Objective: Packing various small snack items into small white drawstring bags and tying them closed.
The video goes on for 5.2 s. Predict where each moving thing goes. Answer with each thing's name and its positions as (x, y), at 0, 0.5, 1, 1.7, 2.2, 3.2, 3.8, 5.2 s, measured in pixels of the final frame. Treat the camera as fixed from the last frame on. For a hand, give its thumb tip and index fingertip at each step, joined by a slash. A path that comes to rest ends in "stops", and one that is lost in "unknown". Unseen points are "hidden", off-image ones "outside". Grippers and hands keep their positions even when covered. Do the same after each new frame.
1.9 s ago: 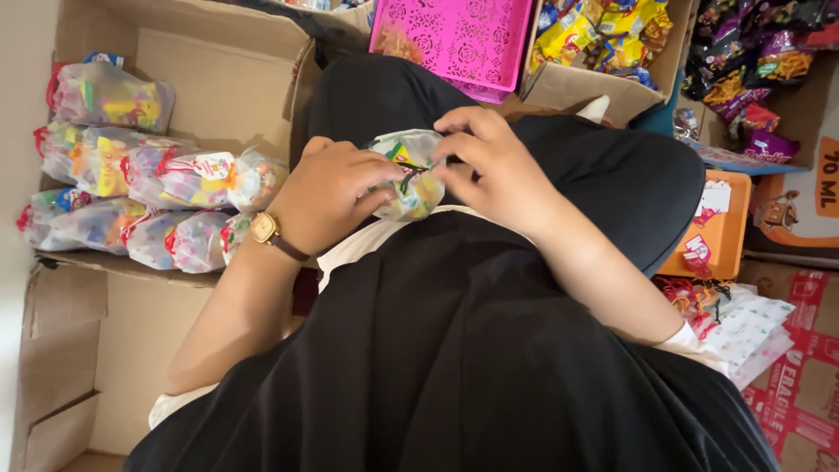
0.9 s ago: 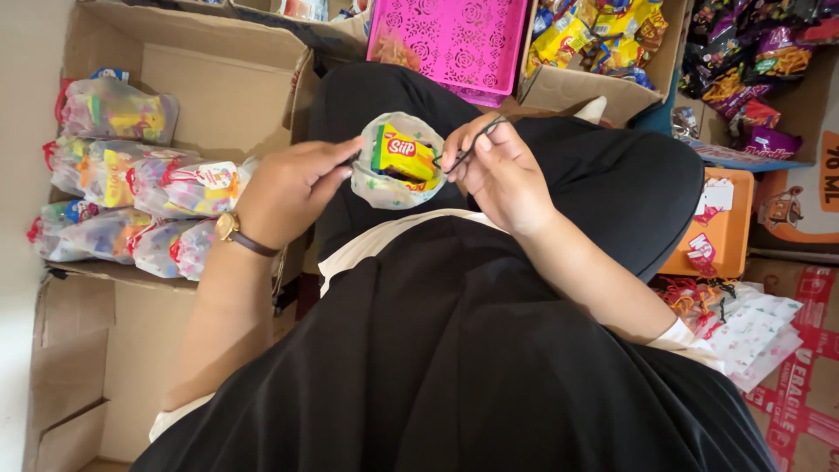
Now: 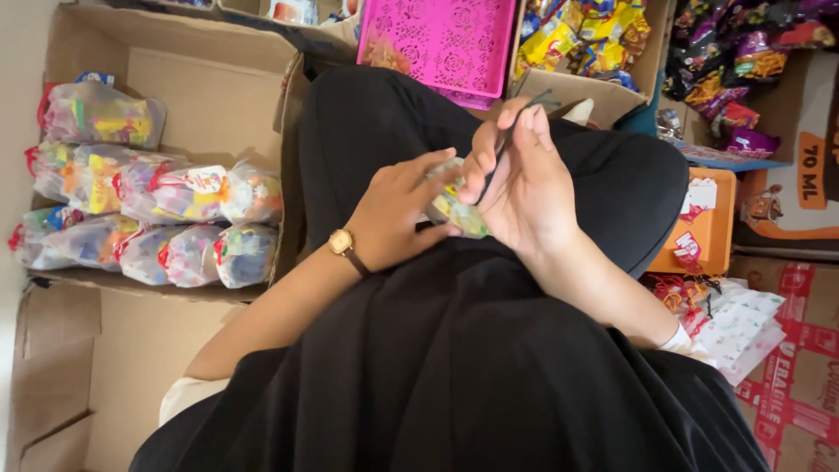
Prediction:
filled white drawstring bag with dark cord: (455, 199) (449, 198) (416, 189) (460, 196) (531, 222) (558, 229) stops
left hand: (461, 232)/(462, 162) (442, 226)/(437, 182) (394, 203)/(409, 191) (426, 208)/(441, 188) (489, 244)/(508, 227) (518, 250)/(542, 235) stops
right hand: (534, 115)/(508, 115) (547, 125)/(525, 135) (435, 214)/(439, 197) (677, 112)/(642, 99) (718, 228)/(709, 230) (633, 227)/(626, 224) (616, 232)/(620, 237) (639, 232)/(635, 233)

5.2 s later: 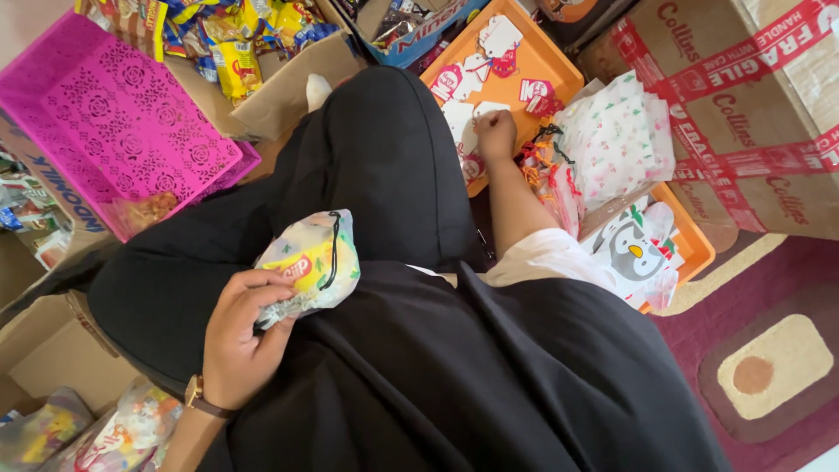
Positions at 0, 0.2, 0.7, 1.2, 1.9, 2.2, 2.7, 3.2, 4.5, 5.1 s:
filled white drawstring bag with dark cord: (311, 265) (305, 263) (221, 282) (136, 337) (198, 351) (198, 350) (177, 361) (168, 362) (159, 394) (142, 377)
small paper gift tag: (489, 110) (470, 98) (410, 37) (247, 160) (203, 315) (214, 313) (201, 331) (199, 322) hidden hidden
left hand: (295, 316)/(289, 296) (285, 312)/(280, 291) (200, 312)/(182, 299) (125, 356)/(119, 350) (188, 368)/(180, 353) (186, 367)/(181, 350) (178, 368)/(162, 348) (150, 398)/(129, 383) (89, 406)/(129, 398) (155, 431)/(169, 416)
right hand: (488, 116)/(486, 120) (482, 97)/(486, 94) (415, 38)/(410, 28) (257, 153)/(256, 138) (226, 312)/(199, 325) (228, 306)/(204, 316) (220, 317)/(190, 317) (220, 285)/(223, 280) (170, 384)/(173, 382) (196, 362)/(193, 363)

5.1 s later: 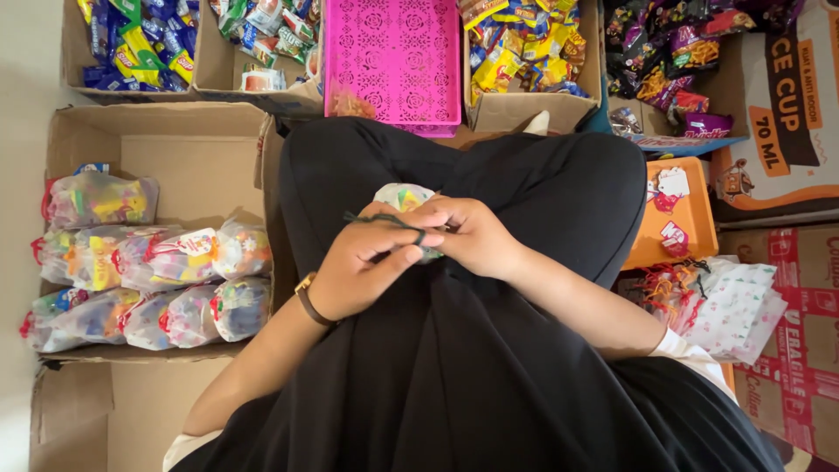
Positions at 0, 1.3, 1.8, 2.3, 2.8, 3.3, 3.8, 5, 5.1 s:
filled white drawstring bag with dark cord: (405, 212) (406, 215) (405, 223) (415, 222) (410, 228) (414, 225) (409, 222) (380, 231) (383, 231)
left hand: (430, 254)/(432, 252) (403, 231)/(422, 212) (355, 196)/(354, 161) (379, 233)/(395, 191) (409, 251)/(400, 246) (407, 246)/(424, 225) (346, 207)/(364, 222) (392, 240)/(373, 216) (395, 247)/(363, 233)
right hand: (416, 233)/(411, 232) (410, 237)/(429, 259) (423, 217)/(415, 234) (419, 244)/(409, 243) (419, 232)/(416, 231) (427, 247)/(415, 237) (424, 249)/(398, 236) (412, 259)/(418, 261) (412, 254)/(420, 256)

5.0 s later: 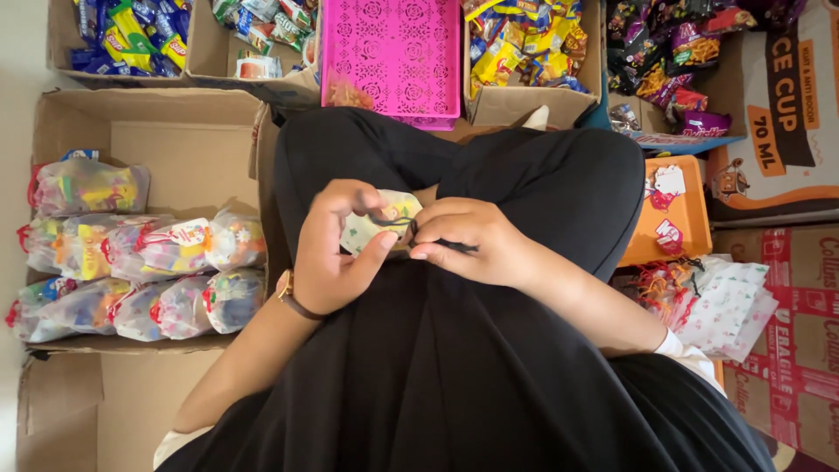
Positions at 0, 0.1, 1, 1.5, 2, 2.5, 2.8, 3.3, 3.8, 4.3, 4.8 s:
filled white drawstring bag with dark cord: (383, 223) (385, 223) (421, 214) (422, 212) (278, 177) (119, 162) (122, 182) (140, 180) (121, 178) stops
small paper gift tag: hidden hidden (460, 239) (458, 235) (306, 164) (104, 126) hidden hidden hidden hidden hidden
left hand: (394, 233)/(376, 207) (397, 240)/(365, 225) (421, 243)/(436, 232) (408, 236)/(434, 221) (240, 187)/(252, 146) (70, 178)/(55, 149) (86, 202)/(73, 182) (126, 172)/(111, 168) (186, 166)/(189, 162) (317, 142)/(311, 134) (284, 119)/(290, 127)
right hand: (415, 252)/(421, 254) (415, 247)/(423, 250) (440, 205)/(421, 185) (436, 185)/(426, 140) (593, 116)/(588, 107) (626, 124)/(617, 117) (626, 128)/(621, 120) (628, 128)/(621, 122) (619, 121)/(612, 116) (710, 137)/(710, 128) (766, 297)/(766, 282)

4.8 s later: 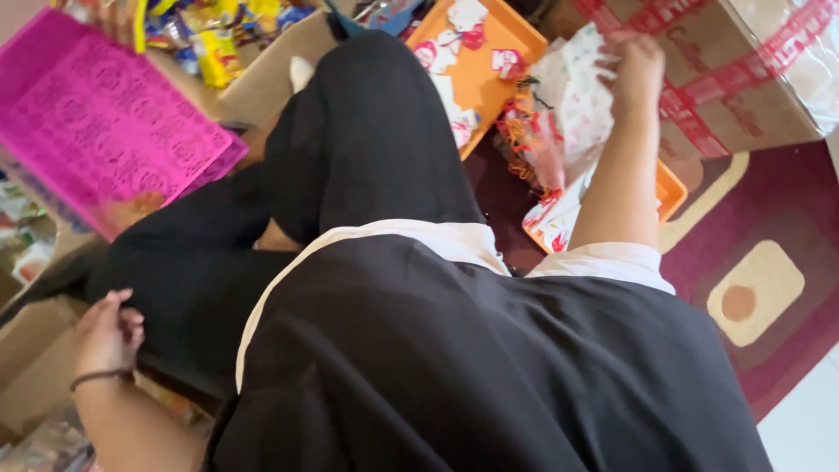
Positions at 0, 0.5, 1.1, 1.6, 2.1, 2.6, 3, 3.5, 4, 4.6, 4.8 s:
white drawstring bag with red cord: hidden hidden (593, 14) (310, 59) (199, 155) (228, 215) (171, 207) (236, 193) (273, 192) (232, 192) (223, 187)
left hand: (108, 294)/(124, 293) (100, 300)/(114, 299) (93, 294)/(112, 294) (203, 267)/(154, 242) (238, 213)/(190, 183) (267, 228)/(194, 181) (237, 224)/(236, 206) (250, 241)/(230, 210) (278, 253)/(261, 215) (195, 241)/(183, 187) (182, 223)/(173, 176)
right hand: (625, 49)/(615, 35) (560, 137)/(553, 129) (683, 14)/(674, 34) (424, 86)/(366, 17) (281, 188)/(232, 129) (263, 252)/(263, 240) (257, 187)/(234, 185) (259, 249)/(222, 252) (295, 249)/(312, 238) outside outside

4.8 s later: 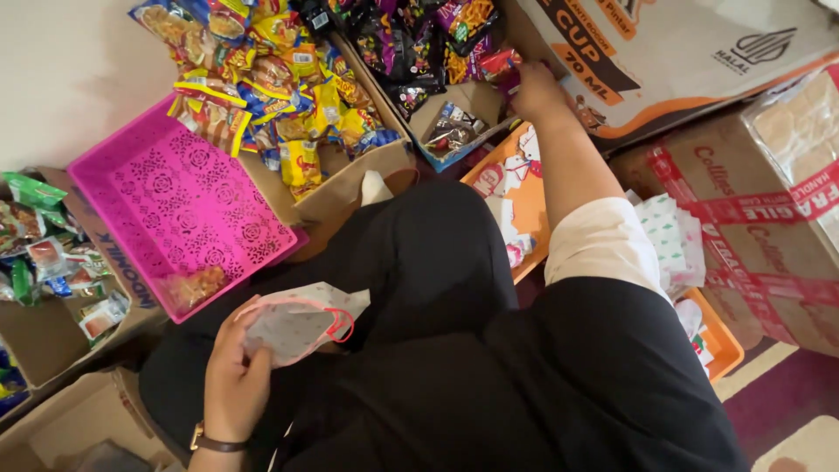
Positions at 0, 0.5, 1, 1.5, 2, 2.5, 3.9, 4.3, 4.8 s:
white drawstring bag with red cord: (304, 321) (309, 312) (307, 302) (277, 343) (238, 396) (241, 394) (250, 369) (278, 362) (278, 340)
purple and black snack packets: (514, 81) (507, 93) (441, 94) (277, 363) (254, 411) (235, 416) (282, 386) (282, 359) hidden
left hand: (261, 354)/(265, 309) (272, 337)/(278, 294) (280, 340)/(269, 287) (291, 379)/(288, 362) (268, 403)/(233, 360) (266, 411)/(230, 382) (281, 414)/(236, 390) (293, 402)/(247, 371) (324, 388)/(304, 335)
right hand: (519, 105)/(516, 77) (520, 90)/(515, 83) (464, 83)/(457, 49) (303, 380)/(268, 323) (273, 428)/(235, 419) (285, 427)/(256, 397) (308, 360)/(302, 353) (327, 340)/(311, 352) (310, 359)/(296, 357)

